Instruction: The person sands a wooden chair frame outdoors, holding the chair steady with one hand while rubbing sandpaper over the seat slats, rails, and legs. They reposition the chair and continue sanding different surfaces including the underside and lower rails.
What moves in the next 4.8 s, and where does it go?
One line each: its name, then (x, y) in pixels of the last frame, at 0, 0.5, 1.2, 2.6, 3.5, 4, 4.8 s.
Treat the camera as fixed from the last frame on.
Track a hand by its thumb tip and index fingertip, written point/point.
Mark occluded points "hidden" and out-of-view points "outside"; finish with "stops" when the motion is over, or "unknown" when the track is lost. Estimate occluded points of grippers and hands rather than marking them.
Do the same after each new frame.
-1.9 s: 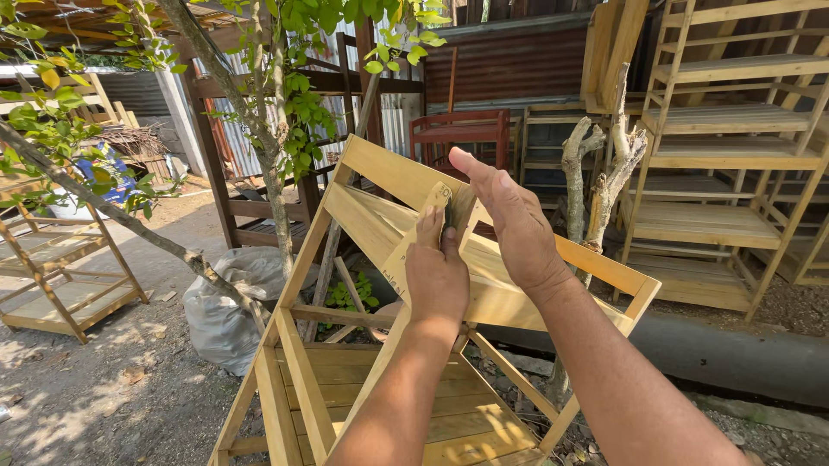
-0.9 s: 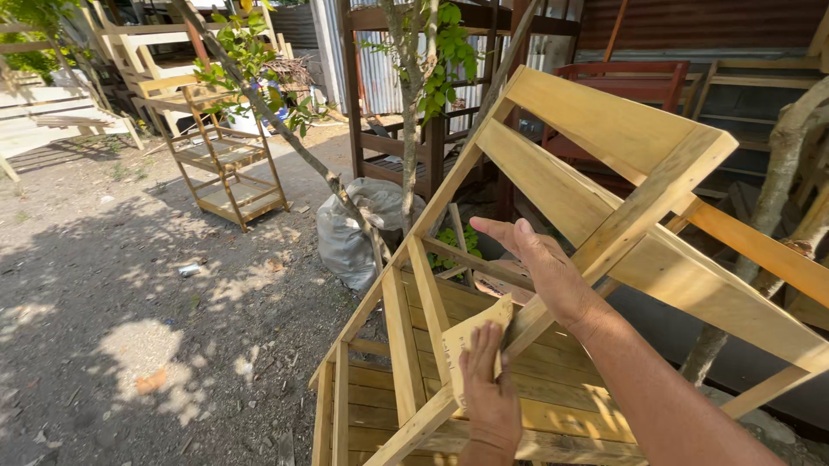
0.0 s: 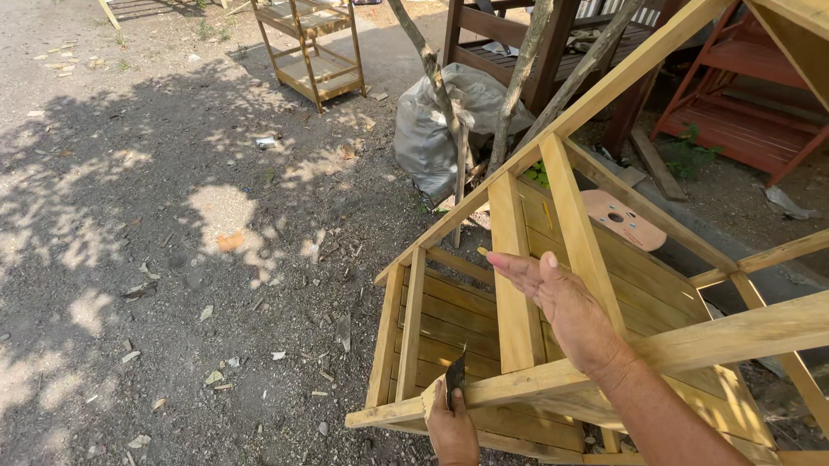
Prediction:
sheet of sandpaper: (444, 384) (436, 381) (476, 366) (441, 389) (384, 395) (382, 401) (405, 334)
left hand: (460, 381)/(447, 371) (435, 381)/(430, 391) (476, 382)/(464, 389) (461, 401)/(459, 380) (390, 400)/(395, 419) (388, 402)/(388, 403) (408, 342)/(407, 345)
right hand: (554, 254)/(498, 261) (512, 291)/(468, 304) (495, 301)/(450, 308) (502, 302)/(462, 305) (450, 322)/(416, 332) (444, 327)/(409, 339) (446, 340)/(414, 351)

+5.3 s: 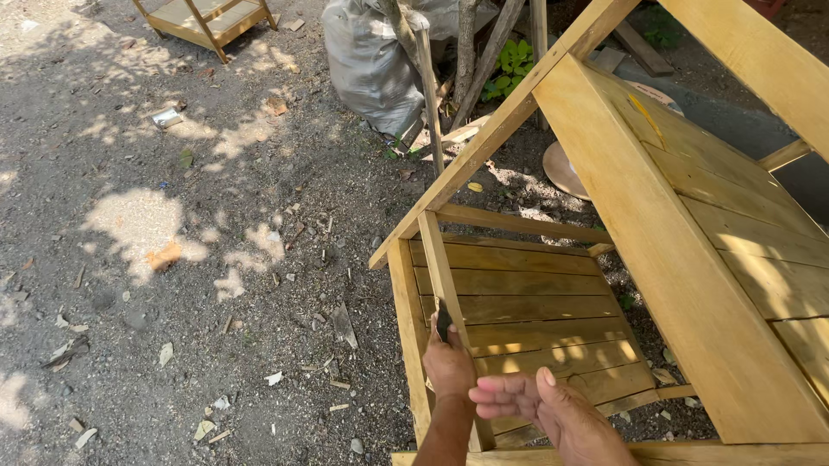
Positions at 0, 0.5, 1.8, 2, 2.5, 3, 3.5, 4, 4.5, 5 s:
sheet of sandpaper: (442, 320) (443, 308) (426, 191) (418, 219) (426, 268) (421, 238) (437, 271) (443, 326) (448, 344) (435, 277)
left hand: (452, 332)/(452, 328) (448, 316)/(442, 293) (421, 230)/(448, 206) (422, 251)/(441, 236) (427, 292)/(440, 289) (426, 262)/(435, 253) (429, 288)/(444, 295) (438, 336)/(444, 364) (436, 356)/(448, 375) (429, 312)/(441, 305)
right hand: (553, 368)/(495, 383) (574, 332)/(505, 324) (526, 339)/(511, 322) (517, 371)/(514, 350) (508, 383)/(530, 355) (479, 374)/(495, 350) (477, 378)/(503, 347) (482, 383)/(500, 355) (496, 383)/(508, 357) (496, 379)/(509, 355)

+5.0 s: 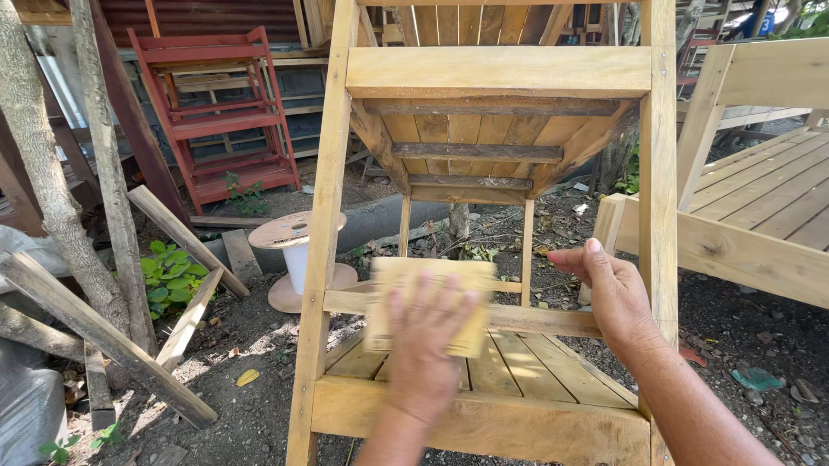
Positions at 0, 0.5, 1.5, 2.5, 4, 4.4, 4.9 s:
sheet of sandpaper: (429, 306) (367, 301) (477, 309) (589, 322) (338, 298) (377, 295) (440, 313)
left hand: (466, 348)/(477, 299) (406, 318)/(412, 283) (486, 358)/(526, 305) (601, 356)/(646, 322) (380, 299)/(376, 269) (406, 313)/(411, 275) (444, 359)/(484, 317)
right hand: (593, 241)/(553, 256) (613, 231)/(555, 250) (626, 229)/(586, 237) (661, 221)/(600, 237) (516, 234)/(485, 259) (498, 247)/(486, 281) (505, 239)/(486, 278)

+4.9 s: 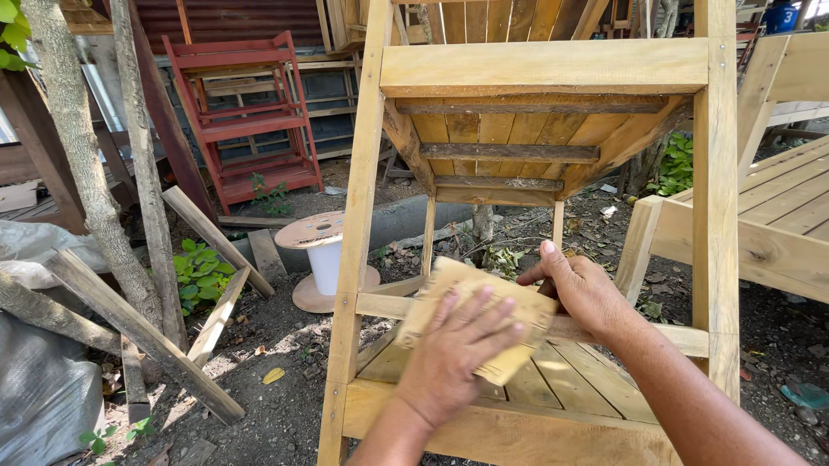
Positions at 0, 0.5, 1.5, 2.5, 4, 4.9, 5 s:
sheet of sandpaper: (477, 318) (397, 300) (399, 301) (399, 301) (390, 306) (511, 317) (438, 311)
left hand: (481, 367)/(525, 324) (426, 324)/(432, 293) (426, 326)/(431, 294) (422, 327)/(431, 293) (420, 338)/(438, 307) (512, 356)/(557, 319) (448, 352)/(486, 310)
right hand: (545, 243)/(522, 282) (488, 336)/(481, 307) (475, 329)/(476, 304) (473, 343)/(474, 297) (557, 268)/(574, 302) (593, 257)/(570, 280) (591, 260)/(568, 283)

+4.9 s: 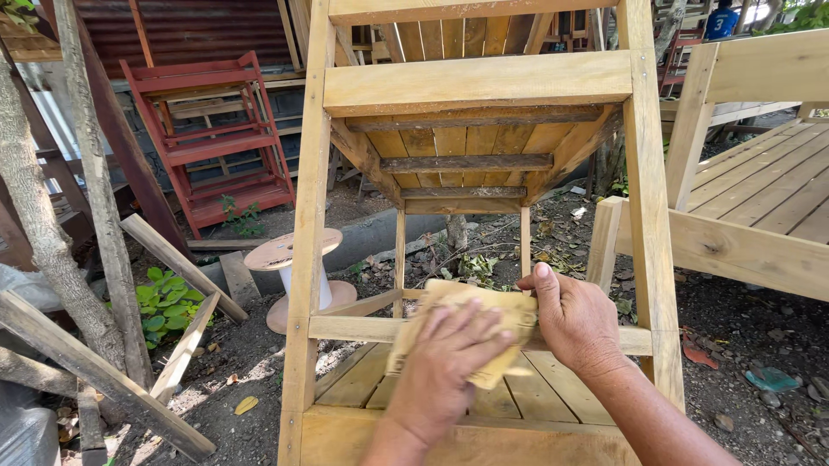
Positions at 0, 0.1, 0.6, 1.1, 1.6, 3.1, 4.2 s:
sheet of sandpaper: (464, 330) (391, 330) (561, 339) (604, 349) (569, 347) (333, 330) (403, 297)
left hand: (467, 370)/(507, 330) (405, 370)/(439, 325) (575, 371)/(609, 343) (624, 380)/(651, 355) (583, 379)/(614, 344) (368, 351)/(384, 305) (420, 312)/(391, 301)
right hand: (540, 265)/(524, 288) (538, 268)/(522, 291) (680, 193)/(579, 225) (688, 184)/(578, 204) (681, 189)/(578, 210) (603, 237)/(537, 268) (606, 264)/(564, 249)

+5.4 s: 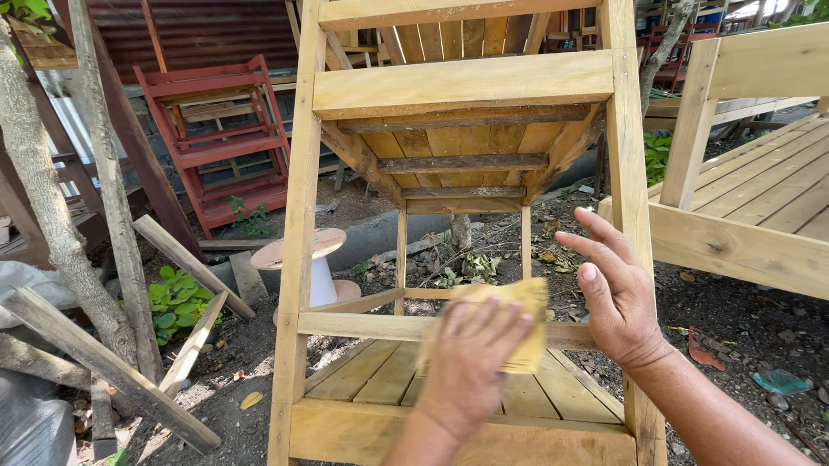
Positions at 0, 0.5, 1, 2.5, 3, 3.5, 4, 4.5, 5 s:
sheet of sandpaper: (490, 325) (402, 345) (454, 370) (532, 389) (529, 379) (545, 397) (542, 389) (404, 348) (315, 316)
left hand: (496, 354)/(528, 312) (437, 408)/(422, 350) (486, 375)/(484, 392) (604, 393)/(598, 392) (592, 388)/(589, 387) (616, 389)/(613, 388) (605, 382)/(610, 378) (432, 368)/(438, 305) (349, 337)/(350, 297)
right hand: (582, 263)/(563, 233) (572, 264)/(558, 239) (571, 265)/(551, 250) (566, 263)/(569, 259) (565, 266)/(569, 262) (564, 266)/(569, 266) (566, 263)/(570, 267) (548, 278)/(557, 288) (538, 286)/(553, 304)

